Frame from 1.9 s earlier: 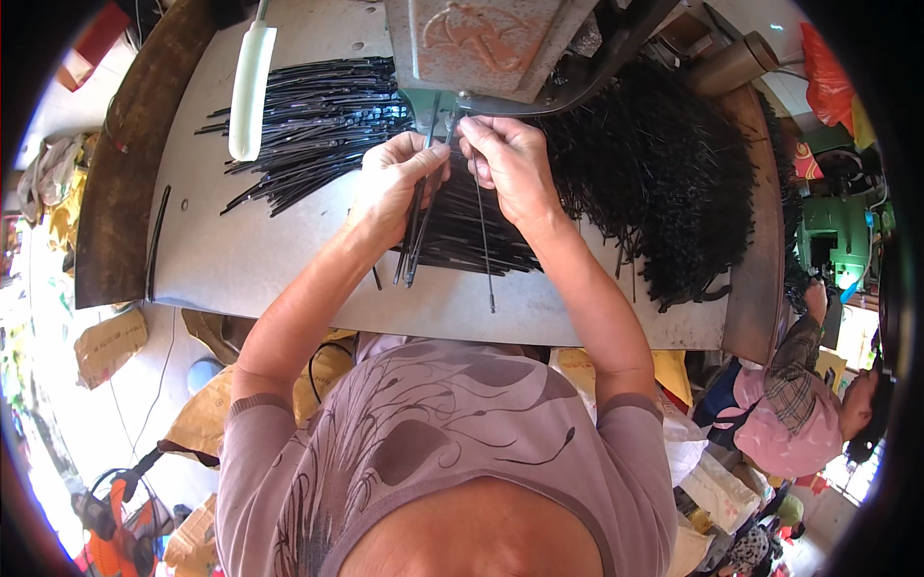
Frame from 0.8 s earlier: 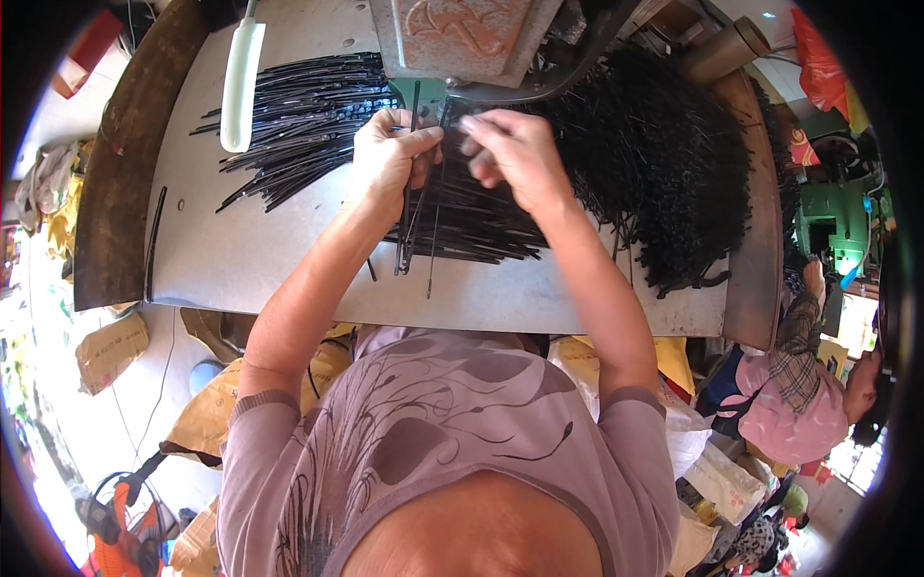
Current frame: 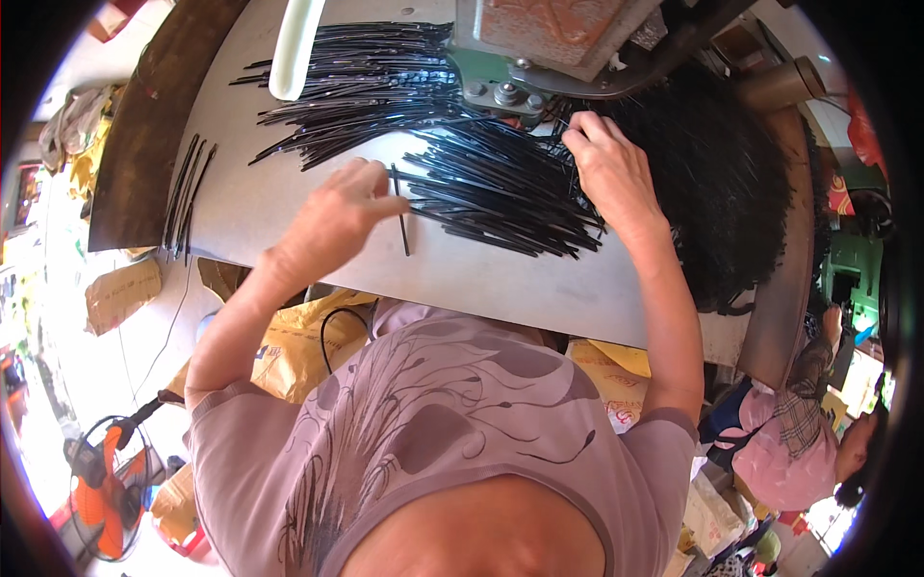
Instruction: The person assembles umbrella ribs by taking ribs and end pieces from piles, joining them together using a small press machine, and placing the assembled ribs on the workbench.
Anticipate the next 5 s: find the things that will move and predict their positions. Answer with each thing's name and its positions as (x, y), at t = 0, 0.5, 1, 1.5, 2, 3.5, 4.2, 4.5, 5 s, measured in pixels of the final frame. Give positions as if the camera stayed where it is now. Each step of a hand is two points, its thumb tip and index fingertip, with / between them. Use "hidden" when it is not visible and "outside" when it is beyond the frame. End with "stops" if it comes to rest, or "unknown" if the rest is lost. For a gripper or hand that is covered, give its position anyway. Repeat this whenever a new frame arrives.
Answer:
black folding umbrella rib assembly: hidden (454, 142) (478, 95) (481, 94) (521, 132) (501, 87) (501, 86) (498, 88) (517, 121)
left hand: (373, 207)/(393, 202) (439, 146)/(449, 137) (474, 105)/(478, 91) (480, 99)/(485, 85) (475, 154)/(477, 145) (472, 102)/(477, 86) (469, 104)/(480, 86) (448, 108)/(456, 92) (473, 141)/(473, 100)
right hand: (585, 151)/(575, 140) (540, 133)/(539, 126) (525, 112)/(521, 120) (524, 108)/(517, 114) (520, 103)/(509, 118) (558, 93)/(552, 86) (553, 92)/(549, 83) (567, 98)/(562, 94) (529, 108)/(519, 112)

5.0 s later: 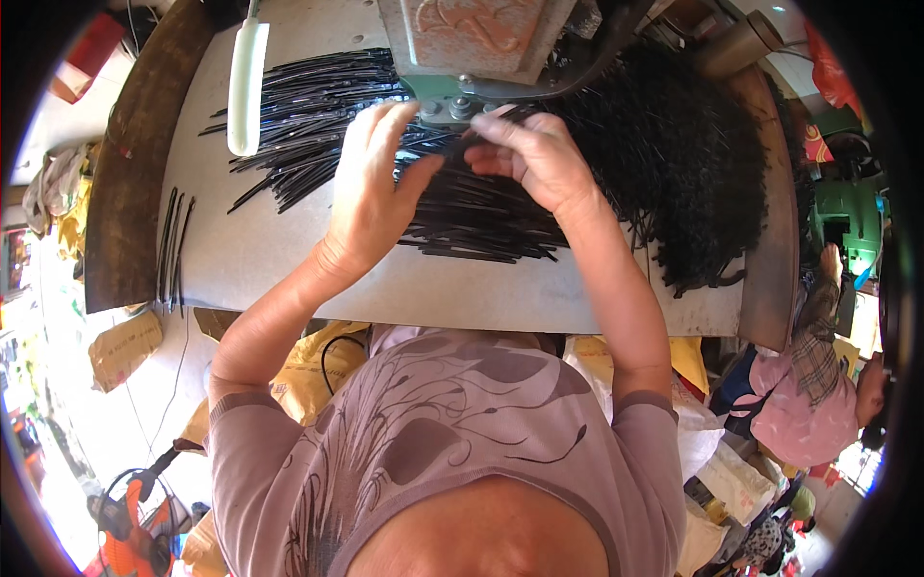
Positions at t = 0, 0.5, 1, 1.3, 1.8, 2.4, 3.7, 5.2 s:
black folding umbrella rib assembly: (476, 134) (476, 106) (471, 105) (470, 104) (476, 106) (418, 122) (408, 206) (421, 205)
thin black rib with tip: hidden hidden hidden hidden hidden hidden (539, 204) (521, 216)
left hand: (436, 161)/(429, 121) (431, 86)/(438, 99) (425, 80)/(434, 96) (423, 80)/(435, 97) (431, 89)/(443, 105) (372, 90)/(385, 93) (439, 139)/(442, 116) (452, 139)/(446, 152)
right hand: (486, 120)/(477, 125) (525, 85)/(510, 87) (525, 93)/(511, 91) (526, 96)/(511, 92) (528, 98)/(514, 97) (685, 153)/(684, 132) (481, 113)/(477, 123) (482, 121)/(477, 134)

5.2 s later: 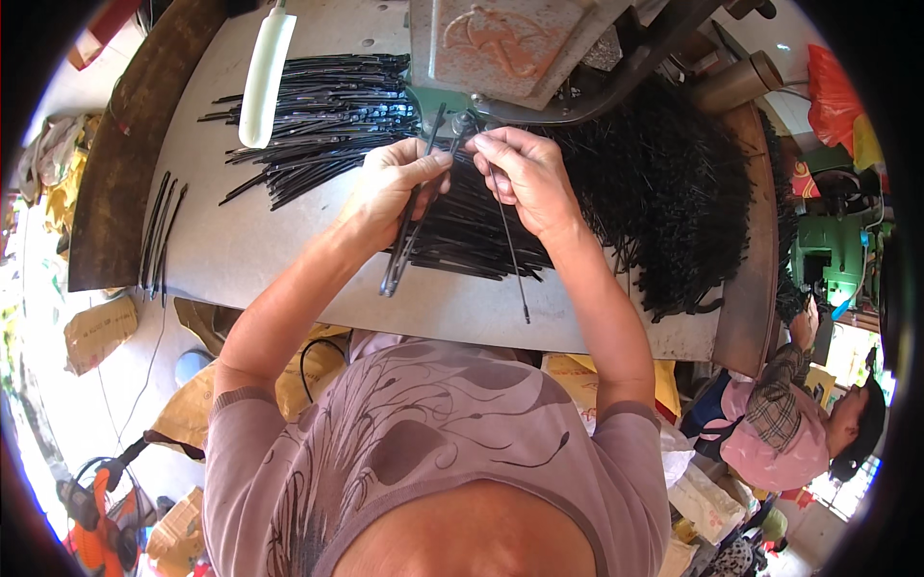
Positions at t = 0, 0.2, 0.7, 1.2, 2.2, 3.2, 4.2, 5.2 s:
black folding umbrella rib assembly: (167, 234) (167, 234) (167, 234) (167, 234) (147, 235) hidden hidden hidden
black folding umbrella rib assembly: (411, 216) (419, 212) (429, 214) (422, 215) (152, 225) hidden hidden hidden
thin black rib with tip: (508, 235) (489, 230) (466, 225) (438, 232) hidden hidden hidden hidden
left hand: (448, 153)/(442, 165) (453, 144)/(449, 157) (460, 137)/(451, 153) (454, 141)/(442, 155) (174, 219)/(164, 212) (216, 131)/(216, 119) (426, 188)/(445, 173) (393, 180)/(410, 165)
right hand: (480, 139)/(473, 151) (476, 131)/(466, 140) (469, 128)/(462, 141) (513, 160)/(513, 179) unknown

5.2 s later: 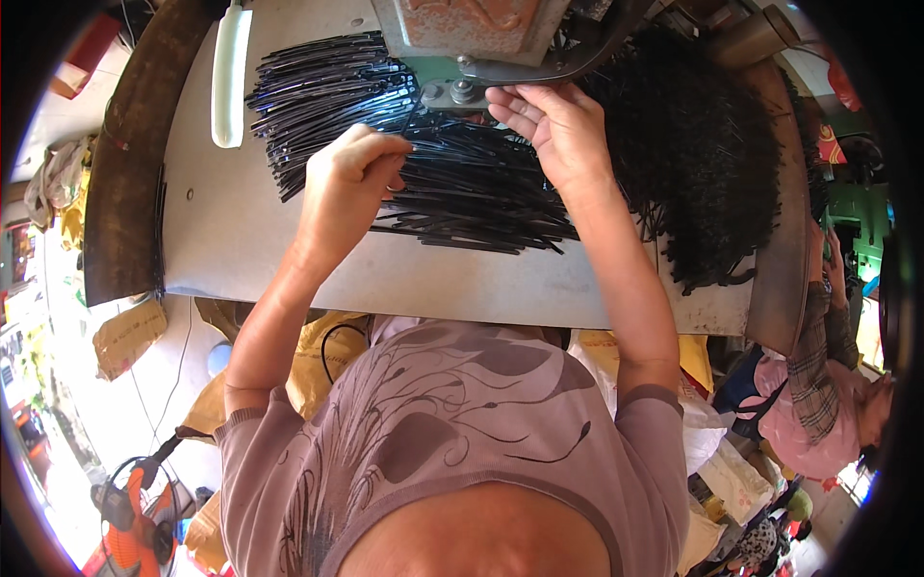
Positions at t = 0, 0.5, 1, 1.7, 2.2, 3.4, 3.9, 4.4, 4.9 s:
black folding umbrella rib assembly: (505, 97) (456, 84) (460, 84) (486, 119) (527, 157) (506, 145) (500, 134) (497, 133) (408, 161)
left hand: (395, 158)/(411, 141) (421, 121)/(430, 101) (428, 120)/(437, 100) (465, 111)/(467, 121) (403, 139)/(414, 120) (388, 114)/(394, 98) (425, 100)/(427, 84) (427, 103)/(429, 87) (416, 151)/(413, 174)
right hand: (525, 80)/(519, 80) (516, 83)/(514, 80) (513, 82)/(508, 78) (516, 104)/(510, 102) (527, 128)/(516, 138) (490, 103)/(491, 126) (483, 95)/(484, 119) (480, 98)/(482, 122) (459, 100)/(457, 120)

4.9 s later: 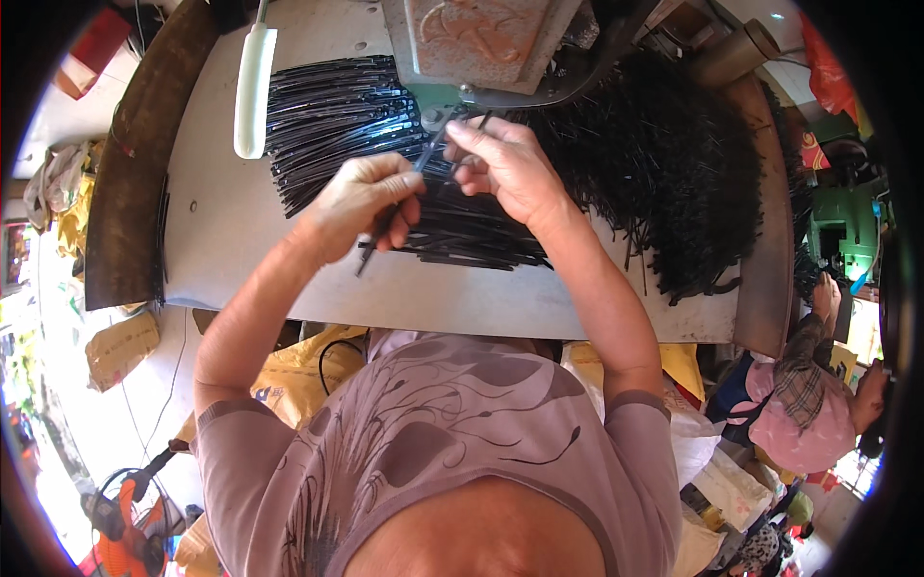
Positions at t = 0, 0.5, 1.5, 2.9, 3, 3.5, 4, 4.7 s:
black folding umbrella rib assembly: (409, 180) (479, 123) (468, 112) (466, 150) (453, 165) (412, 200) (407, 210) (413, 207)
left hand: (416, 171)/(413, 193) (461, 174)/(450, 135) (421, 100)/(433, 111) (403, 121)/(409, 121) (400, 133)/(405, 129) (427, 139)/(425, 138) (443, 143)/(444, 122) (450, 140)/(451, 118)
right hand: (457, 124)/(455, 143) (523, 107)/(509, 105) (522, 101)/(506, 99) (695, 189)/(695, 180) (692, 187)/(690, 177) (565, 164)/(558, 139) (478, 122)/(473, 129) (474, 119)/(476, 134)

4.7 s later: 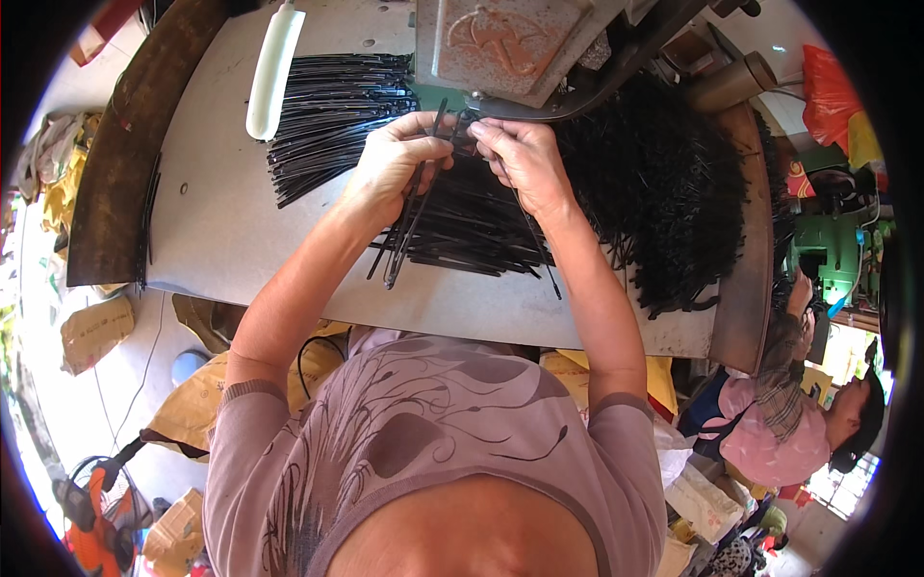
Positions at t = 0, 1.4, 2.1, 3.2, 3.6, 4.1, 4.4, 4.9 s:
black folding umbrella rib assembly: (413, 206) (435, 208) (302, 185) (205, 221) stops
thin black rib with tip: (528, 219) (475, 222) (306, 222) (194, 233) stops
short black rib strut: hidden hidden hidden (460, 161) (455, 161) (441, 176) (355, 131) (434, 136)
left hand: (451, 144)/(454, 123) (461, 136)/(452, 149) (335, 152)/(322, 159) (452, 170)/(452, 160) (445, 167)/(444, 159) (445, 169)/(442, 176) (375, 130)/(376, 121) (416, 154)/(427, 133)
right hand: (476, 127)/(477, 141) (468, 128)/(462, 142) (592, 159)/(585, 163) (552, 185)/(554, 190) (503, 170)/(498, 169) (485, 172)/(483, 178) (508, 186)/(504, 189) (481, 144)/(475, 149)

